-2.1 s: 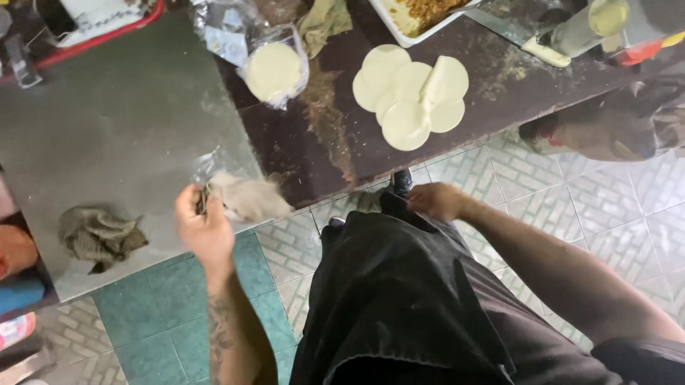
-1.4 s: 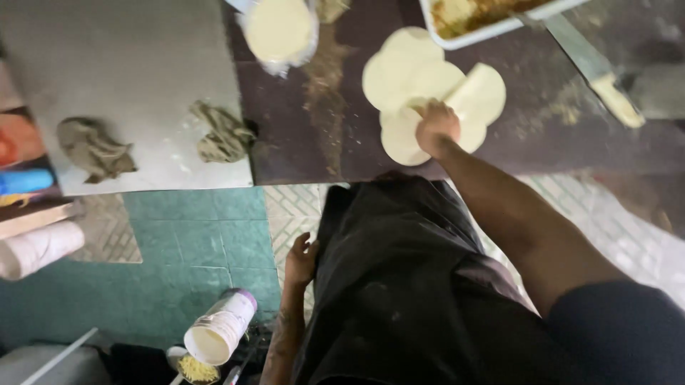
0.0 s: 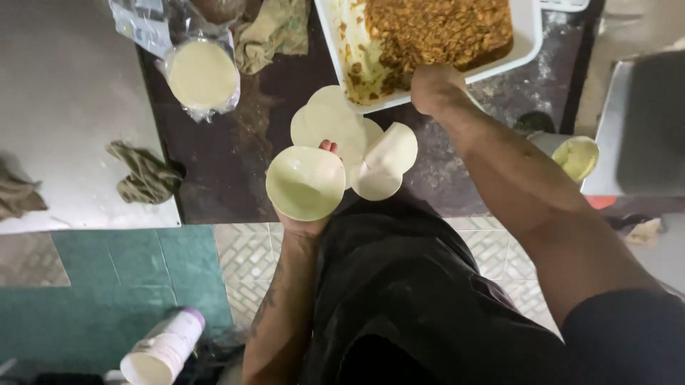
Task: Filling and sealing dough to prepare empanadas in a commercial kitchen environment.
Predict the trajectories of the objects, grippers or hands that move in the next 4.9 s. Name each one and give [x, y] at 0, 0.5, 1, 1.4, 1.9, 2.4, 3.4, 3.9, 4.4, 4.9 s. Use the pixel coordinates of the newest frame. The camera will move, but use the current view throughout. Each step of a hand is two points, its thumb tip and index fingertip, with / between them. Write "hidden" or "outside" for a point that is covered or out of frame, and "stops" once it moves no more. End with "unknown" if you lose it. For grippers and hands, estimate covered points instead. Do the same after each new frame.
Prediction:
round empanada dough disc: [306, 183] [331, 124] [332, 121] [320, 122] [373, 57] [375, 55] [374, 44] [354, 58] [376, 61] [378, 65]
metal spoon: hidden [404, 3] [397, 100] [406, 89] [404, 41] [388, 61] [394, 69] [455, 45] [401, 58] [396, 53]
left hand: [267, 175]/[311, 149] [298, 117]/[335, 97] [299, 105]/[335, 86] [286, 115]/[317, 94] [336, 36]/[373, 14] [333, 32]/[377, 6] [326, 20]/outside [307, 39]/[345, 11] [325, 38]/[368, 12] [326, 43]/[372, 8]
right hand: [426, 103]/[431, 95] [426, 27]/[435, 23] [411, 97]/[414, 99] [416, 92]/[410, 90] [427, 85]/[414, 57] [427, 96]/[407, 66] [422, 103]/[406, 91] [474, 73]/[466, 61] [436, 93]/[421, 69] [425, 92]/[416, 71]

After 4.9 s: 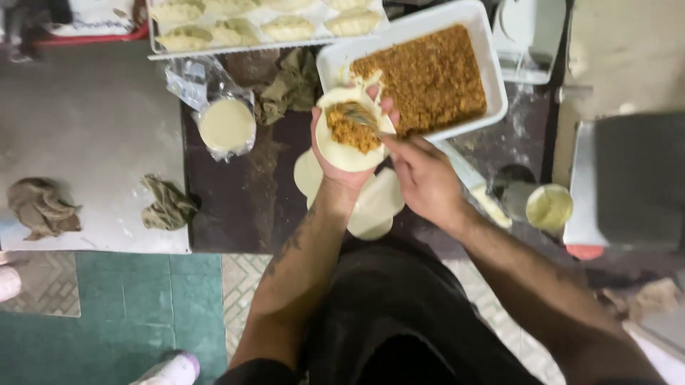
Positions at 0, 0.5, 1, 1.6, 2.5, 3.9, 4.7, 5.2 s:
round empanada dough disc: [353, 129] [342, 117] [331, 108] [329, 101] [294, 172] [150, 318] [164, 348] [204, 343]
metal spoon: [367, 122] [389, 109] [392, 124] [415, 111] [375, 157] stops
left hand: [314, 108]/[351, 84] [302, 96]/[342, 78] [289, 90]/[325, 65] [283, 83]/[325, 50] [234, 203]/[291, 140] [160, 352]/[190, 303] outside/[192, 313] [207, 376]/[230, 327]
right hand: [394, 152]/[385, 136] [425, 144]/[411, 125] [427, 154]/[412, 135] [448, 139]/[434, 123] [331, 215]/[334, 209] [146, 375]/[196, 334] [153, 370]/[195, 351] [189, 369]/[227, 354]

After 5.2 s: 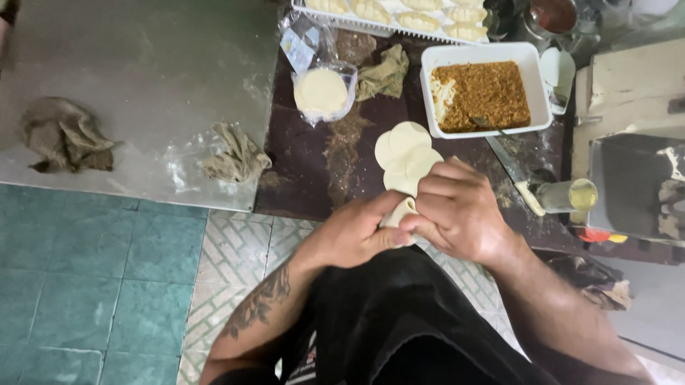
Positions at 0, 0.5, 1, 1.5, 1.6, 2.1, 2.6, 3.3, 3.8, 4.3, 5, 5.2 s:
round empanada dough disc: [399, 213] [404, 196] [428, 175] [429, 148] [432, 143] [425, 144] [429, 197] [428, 200] [442, 198] [429, 204] [433, 205] [438, 209]
left hand: [411, 240]/[412, 207] [400, 207]/[406, 169] [434, 207]/[424, 152] [447, 171]/[423, 130] [451, 169]/[428, 127] [448, 166]/[424, 132] [433, 191]/[438, 178] [440, 210]/[435, 172] [452, 202]/[455, 187] [432, 192]/[433, 192] [426, 191]/[433, 196] [441, 197]/[448, 189]
right hand: [396, 229]/[432, 218] [424, 209]/[430, 155] [449, 201]/[442, 158] [458, 193]/[470, 133] [456, 191]/[461, 143] [452, 188]/[460, 178] [462, 177]/[459, 184] [440, 191]/[440, 178] [446, 193]/[456, 185] [439, 198]/[444, 191] [440, 198]/[445, 192] [439, 200]/[449, 192]

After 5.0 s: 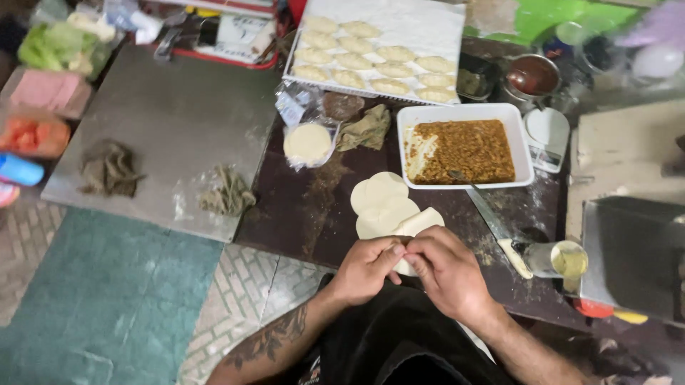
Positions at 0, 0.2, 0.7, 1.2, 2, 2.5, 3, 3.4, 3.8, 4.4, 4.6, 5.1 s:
round empanada dough disc: [405, 261] [408, 266] [399, 255] [399, 236] [368, 134] hidden hidden hidden hidden hidden hidden hidden
left hand: [400, 246]/[413, 253] [408, 254]/[424, 247] [387, 240]/[403, 247] [390, 234]/[405, 231] [355, 134]/[363, 129] unknown
right hand: [407, 255]/[413, 249] [409, 257]/[421, 250] [409, 252]/[415, 243] [403, 232]/[411, 226] [385, 137]/[385, 129] unknown

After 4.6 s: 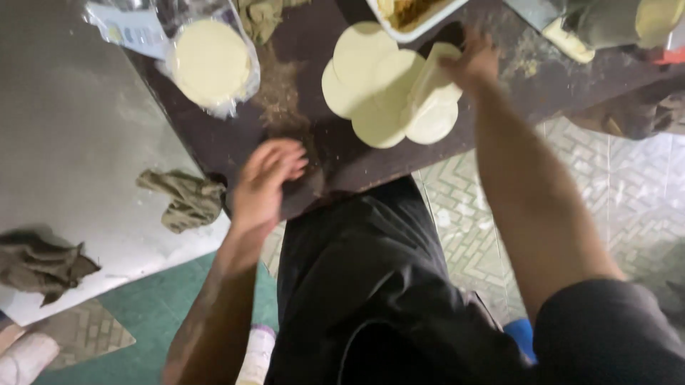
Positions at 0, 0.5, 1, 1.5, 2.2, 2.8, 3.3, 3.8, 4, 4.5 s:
round empanada dough disc: [439, 75] [436, 102] [441, 121] [350, 168] [375, 113] [391, 44] outside [366, 59] [369, 66] [373, 51]
metal spoon: [467, 1] [467, 1] [467, 1] [467, 1] outside [424, 28] outside outside [402, 48] [427, 20]
left hand: [295, 154]/[301, 145] [292, 188]/[289, 176] [307, 172]/[302, 157] [314, 116]/[367, 90] [322, 125]/[351, 89] [333, 72]/[373, 40] [334, 12]/outside [311, 76]/[340, 48] [317, 85]/[346, 59] [313, 73]/[335, 39]
right hand: [442, 58]/[457, 28] [436, 85]/[462, 70] [456, 103]/[462, 99] [396, 149]/[394, 132] outside [435, 32]/[429, 39] [437, 20]/[425, 12] outside [423, 47]/[417, 52] [459, 31]/[443, 31]

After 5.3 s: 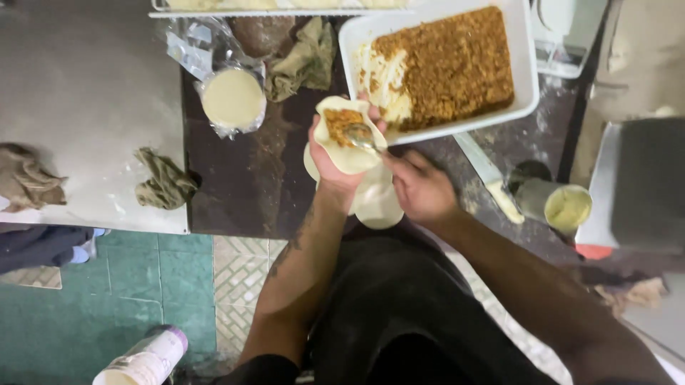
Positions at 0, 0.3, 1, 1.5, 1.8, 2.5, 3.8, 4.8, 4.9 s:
round empanada dough disc: [349, 134] [350, 139] [300, 177] [315, 148] [359, 120] [379, 205] outside [445, 291] [416, 271]
metal spoon: [367, 142] [359, 141] [381, 81] [362, 127] [362, 125] hidden hidden hidden hidden
left hand: [318, 111]/[358, 93] [315, 124]/[353, 103] [268, 160]/[295, 145] [285, 131]/[319, 116] [327, 101]/[368, 85] [340, 175]/[393, 172] outside/[388, 378] [435, 287]/[452, 257] [411, 271]/[431, 243]
right hand: [395, 172]/[381, 150] [389, 178]/[375, 159] [390, 98]/[390, 100] [401, 129]/[391, 128] [389, 156]/[380, 142] [464, 164]/[477, 154] outside [447, 338]/[463, 309] [416, 310]/[433, 298]

